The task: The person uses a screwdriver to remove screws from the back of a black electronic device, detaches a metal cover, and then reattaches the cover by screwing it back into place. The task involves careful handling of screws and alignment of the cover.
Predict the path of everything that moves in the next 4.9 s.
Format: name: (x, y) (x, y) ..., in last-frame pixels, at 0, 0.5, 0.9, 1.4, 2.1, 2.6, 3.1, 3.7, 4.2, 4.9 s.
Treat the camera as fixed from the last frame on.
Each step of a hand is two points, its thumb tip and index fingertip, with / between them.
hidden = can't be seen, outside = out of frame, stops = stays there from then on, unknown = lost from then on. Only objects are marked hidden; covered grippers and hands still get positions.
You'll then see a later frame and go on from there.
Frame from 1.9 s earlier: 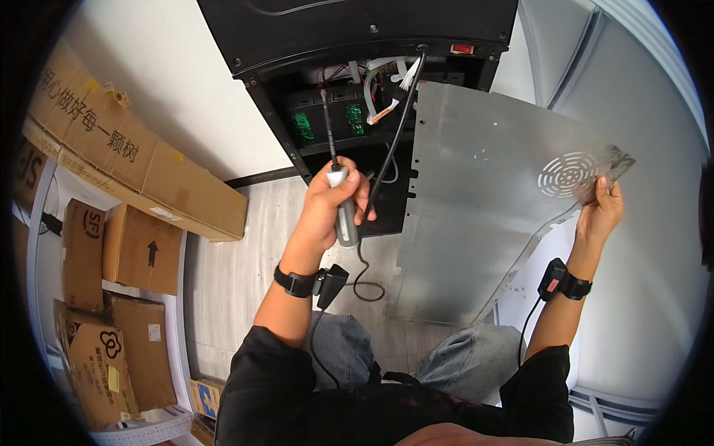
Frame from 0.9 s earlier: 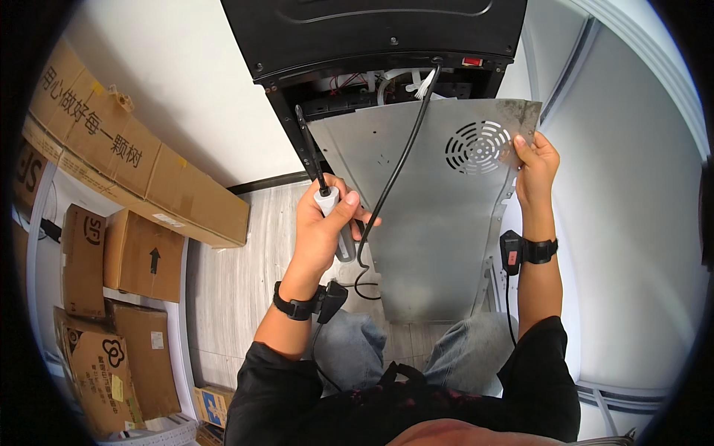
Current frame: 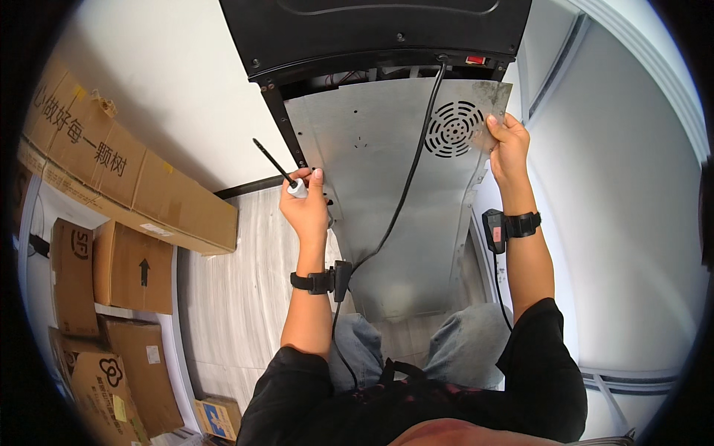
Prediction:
silver metal cover panel with vent: (399, 190) (404, 183) (397, 181) (389, 185) (396, 178) (391, 188) (396, 184) (410, 182) (415, 177) (420, 176)
gray-handled screwdriver: (297, 188) (293, 190) (289, 186) (288, 184) (283, 183) (284, 186) (290, 138) (291, 133) (289, 137) (304, 142)
left hand: (316, 168)/(312, 172) (314, 171)/(308, 175) (311, 167)/(305, 170) (311, 166)/(307, 170) (306, 162)/(298, 168) (301, 164)/(295, 176) (333, 127)/(268, 103) (328, 120)/(283, 90) (325, 121)/(262, 94) (316, 123)/(308, 89)
right hand: (489, 115)/(486, 109) (489, 117)/(487, 111) (488, 114)/(486, 107) (489, 110)/(488, 106) (483, 111)/(492, 107) (485, 112)/(498, 111) (481, 112)/(495, 111) (483, 110)/(505, 113) (477, 108)/(496, 105) (479, 109)/(500, 105)

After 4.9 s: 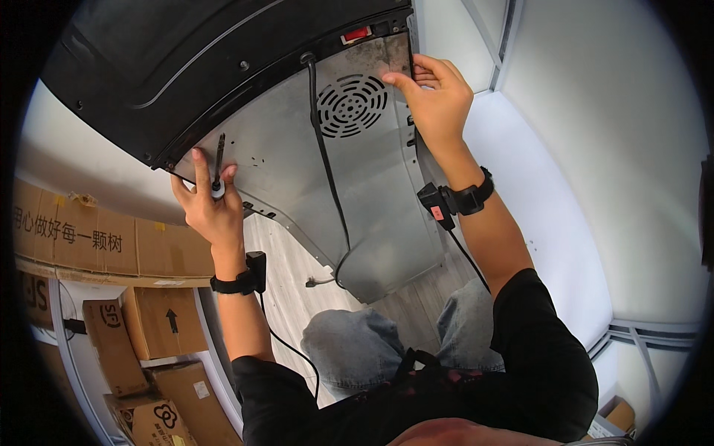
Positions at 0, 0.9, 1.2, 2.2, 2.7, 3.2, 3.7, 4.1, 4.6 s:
gray-handled screwdriver: (216, 188) (215, 187) (213, 185) (226, 186) stops
small silver screw: hidden (413, 91) (407, 81) hidden hidden (411, 77) (404, 68) stops
left hand: (226, 164)/(196, 144) (225, 162)/(196, 143) (226, 160)/(194, 142) (252, 166)/(192, 146) (264, 168)/(189, 146) stops
right hand: (386, 74)/(412, 59) (414, 92)/(415, 85) (403, 87)/(410, 85) (366, 100)/(374, 104) (368, 104)/(378, 107) (410, 83)/(411, 78) (404, 73)/(405, 70) (403, 71)/(411, 75) (402, 65)/(413, 77)

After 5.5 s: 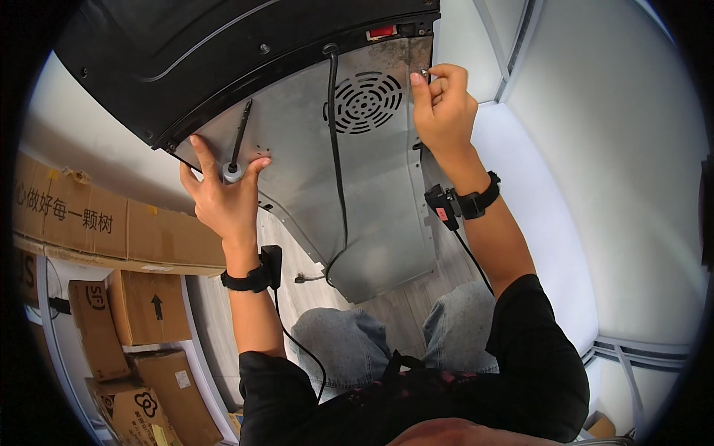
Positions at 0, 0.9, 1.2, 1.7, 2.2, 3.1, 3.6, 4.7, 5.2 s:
gray-handled screwdriver: (232, 172) (232, 171) (232, 171) (234, 172) (224, 178) (462, 154) (472, 155) (475, 146) (474, 141)
left hand: (267, 158)/(193, 130) (269, 158)/(194, 130) (268, 159)/(194, 130) (271, 159)/(197, 129) (244, 155)/(202, 134) (416, 97)/(441, 97) (434, 94)/(441, 80) (466, 128)/(484, 125) (464, 119)/(482, 111)
right hand: (416, 75)/(429, 79) (420, 67)/(436, 86) (423, 73)/(438, 86) (430, 73)/(431, 82) (448, 84)/(432, 85) (480, 206)/(493, 186) (487, 212)/(503, 193) (483, 211)/(502, 188) (487, 210)/(505, 183)

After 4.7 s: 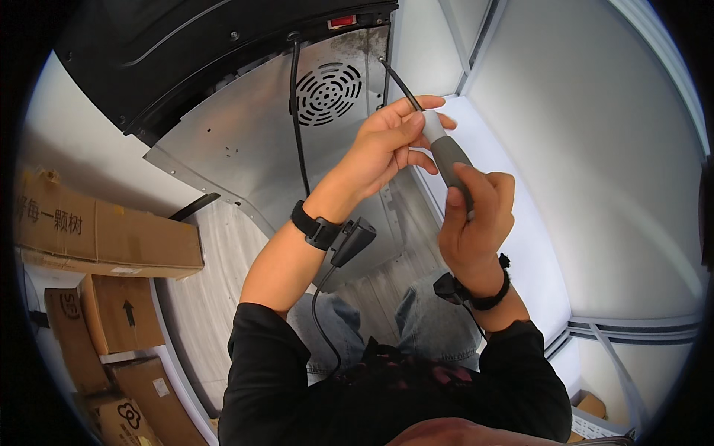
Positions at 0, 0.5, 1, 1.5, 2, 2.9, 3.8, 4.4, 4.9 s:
gray-handled screwdriver: (432, 126) (431, 121) (433, 118) (434, 119) (434, 115) (425, 110) (428, 113) (458, 137) (505, 206)
left hand: (423, 109)/(441, 107) (420, 99)/(439, 94) (426, 100)/(440, 85) (428, 100)/(435, 85) (425, 98)/(431, 78) (420, 88)/(424, 75) (421, 101)/(436, 108) (472, 114)/(452, 133) (459, 209)/(462, 200)
right hand: (442, 189)/(460, 164) (446, 186)/(463, 159) (440, 189)/(475, 154) (451, 184)/(471, 153) (446, 178)/(478, 146) (447, 167)/(471, 134) (439, 172)/(472, 138) (479, 187)/(498, 173) (505, 218)/(506, 211)

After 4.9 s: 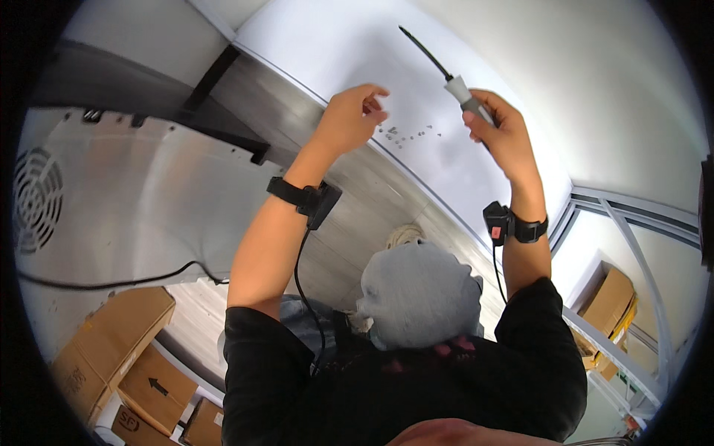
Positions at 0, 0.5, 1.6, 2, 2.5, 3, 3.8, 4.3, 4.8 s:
silver metal cover panel with vent: (139, 201) (139, 201) (139, 201) (163, 222) (169, 216) (164, 232) (165, 228) (162, 210) (165, 213)
gray-handled screwdriver: (459, 90) (471, 130) hidden (55, 329) (51, 317) (51, 319) (53, 317) (42, 298) (47, 301)
small silver screw: hidden (376, 130) hidden hidden (78, 315) hidden hidden hidden hidden
left hand: (384, 114)/(385, 97) (371, 126)/(375, 120) (98, 367)/(105, 366) (87, 320)/(86, 318) (66, 301)/(63, 291) (67, 297)/(48, 299) (70, 290)/(49, 292) (72, 290)/(56, 284) (93, 300)/(75, 304)
right hand: (465, 113)/(464, 97) (471, 147)/(472, 133) (108, 368)/(71, 371) unknown

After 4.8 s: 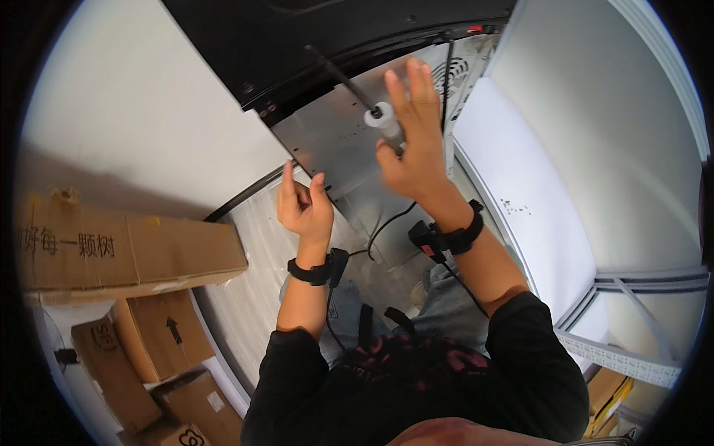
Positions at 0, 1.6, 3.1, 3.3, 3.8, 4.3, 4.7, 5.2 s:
silver metal cover panel with vent: (368, 173) (371, 169) (370, 169) (370, 171) (388, 168) (387, 166) (387, 164) (384, 158)
gray-handled screwdriver: (382, 117) (368, 111) (364, 108) (376, 117) (343, 194) (326, 198) stops
left hand: (319, 172)/(290, 160) (313, 163)/(314, 177) (313, 152)/(284, 137) (313, 152)/(284, 136) (318, 150)/(288, 130) (277, 181)/(274, 157) (267, 192)/(269, 178) (201, 228)/(210, 218)
right hand: (390, 139)/(389, 74) (383, 131)/(384, 66) (378, 128)/(385, 64) (384, 138)/(386, 75) (350, 202)/(344, 188) (339, 204)/(333, 193) (342, 202)/(335, 193) (346, 195)/(337, 191)

